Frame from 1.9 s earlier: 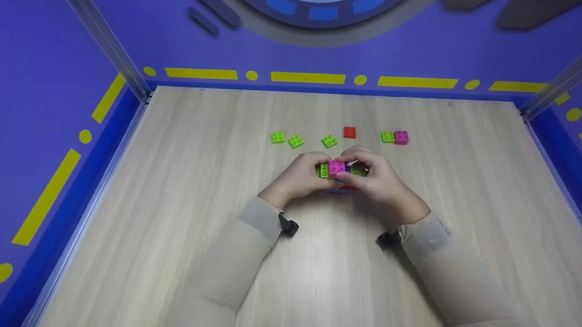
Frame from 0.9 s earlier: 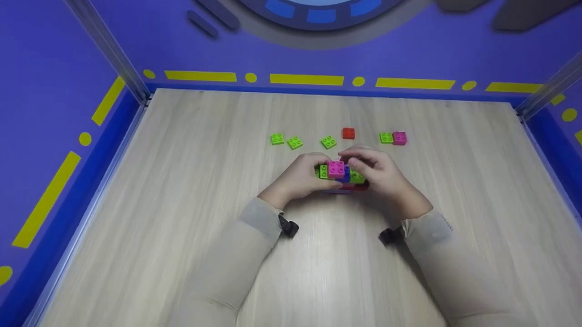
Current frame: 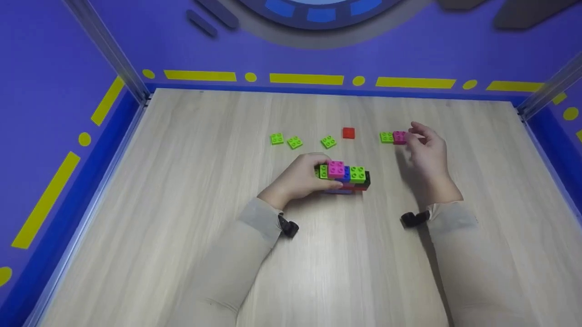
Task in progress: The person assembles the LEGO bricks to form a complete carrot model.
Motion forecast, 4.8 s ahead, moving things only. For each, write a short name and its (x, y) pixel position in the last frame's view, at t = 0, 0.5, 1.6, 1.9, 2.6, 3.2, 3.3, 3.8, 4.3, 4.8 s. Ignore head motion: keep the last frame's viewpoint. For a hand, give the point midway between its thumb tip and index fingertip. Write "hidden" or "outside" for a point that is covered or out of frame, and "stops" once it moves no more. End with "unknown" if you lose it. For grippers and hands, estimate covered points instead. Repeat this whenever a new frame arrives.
pink square brick: (399, 137) (399, 140) (381, 145) (373, 148) (361, 157) (353, 167) stops
left hand: (343, 182) (343, 182) (343, 182) (343, 183) (343, 182) (343, 183) (343, 183) (343, 183) (338, 172) (289, 133)
right hand: (413, 132) (403, 144) (382, 148) (372, 152) (363, 161) (355, 172) stops

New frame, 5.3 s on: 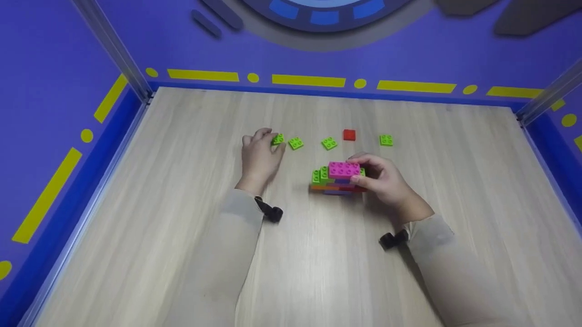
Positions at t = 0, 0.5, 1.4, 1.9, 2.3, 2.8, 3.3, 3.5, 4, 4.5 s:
lime green square brick: (277, 139) (275, 141) (302, 146) (320, 155) (328, 164) stops
left hand: (284, 142) (281, 144) (310, 149) (328, 159) (336, 169) (338, 173) stops

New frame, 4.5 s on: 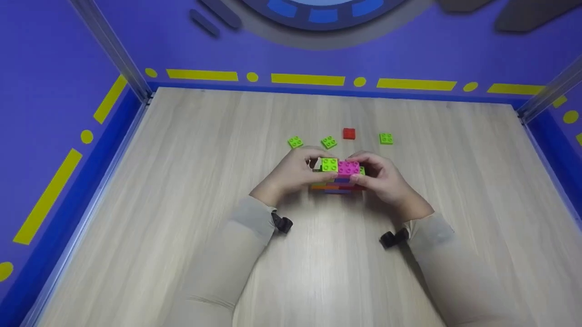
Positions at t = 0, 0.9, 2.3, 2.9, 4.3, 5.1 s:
lime green square brick: (386, 138) (385, 138) (379, 148) (371, 153) (362, 166) (362, 165)
right hand: (351, 173) (392, 140) (379, 152) (371, 157) (362, 170) (362, 171)

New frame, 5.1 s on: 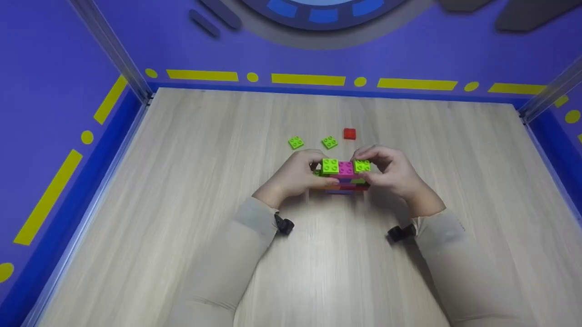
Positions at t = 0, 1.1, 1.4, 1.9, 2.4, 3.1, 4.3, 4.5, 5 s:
lime green square brick: (296, 143) (296, 143) (296, 143) (296, 143) (295, 142) (295, 142) (300, 141) (315, 140) (339, 151)
left hand: (341, 179) (341, 180) (341, 179) (342, 178) (323, 157) (299, 147) (303, 148) (315, 147) (338, 157)
right hand: (362, 172) (359, 173) (359, 173) (350, 178) stops

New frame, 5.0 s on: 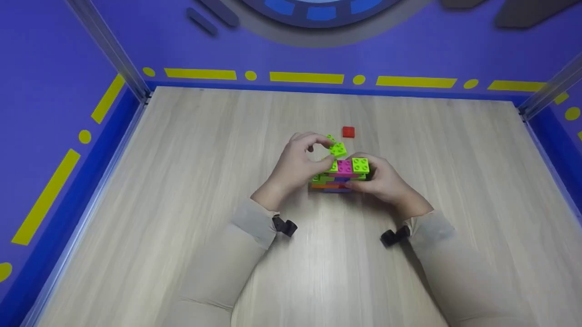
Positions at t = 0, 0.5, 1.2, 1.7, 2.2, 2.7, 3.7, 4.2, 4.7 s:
lime green square brick: (337, 149) (345, 160) stops
lime green square brick: (330, 138) (330, 138) (330, 138) (330, 138) (330, 138) (330, 138) (328, 140) (325, 133) (318, 134)
left hand: (337, 155) (345, 166) (350, 166) (350, 168) (348, 170) (350, 167) (331, 145) (328, 140) (322, 139)

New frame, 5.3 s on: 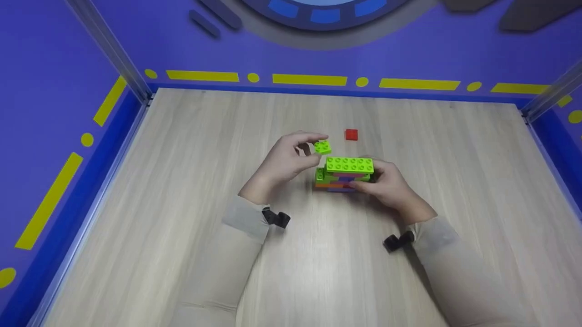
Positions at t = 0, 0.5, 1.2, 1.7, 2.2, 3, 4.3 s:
lime green square brick: (322, 147) (325, 158) stops
left hand: (326, 152) (330, 164) (338, 166) (336, 166) (339, 170) (341, 180) (339, 175)
right hand: (351, 178) (351, 178) (351, 178) (351, 178) (351, 178) (371, 167) (355, 143)

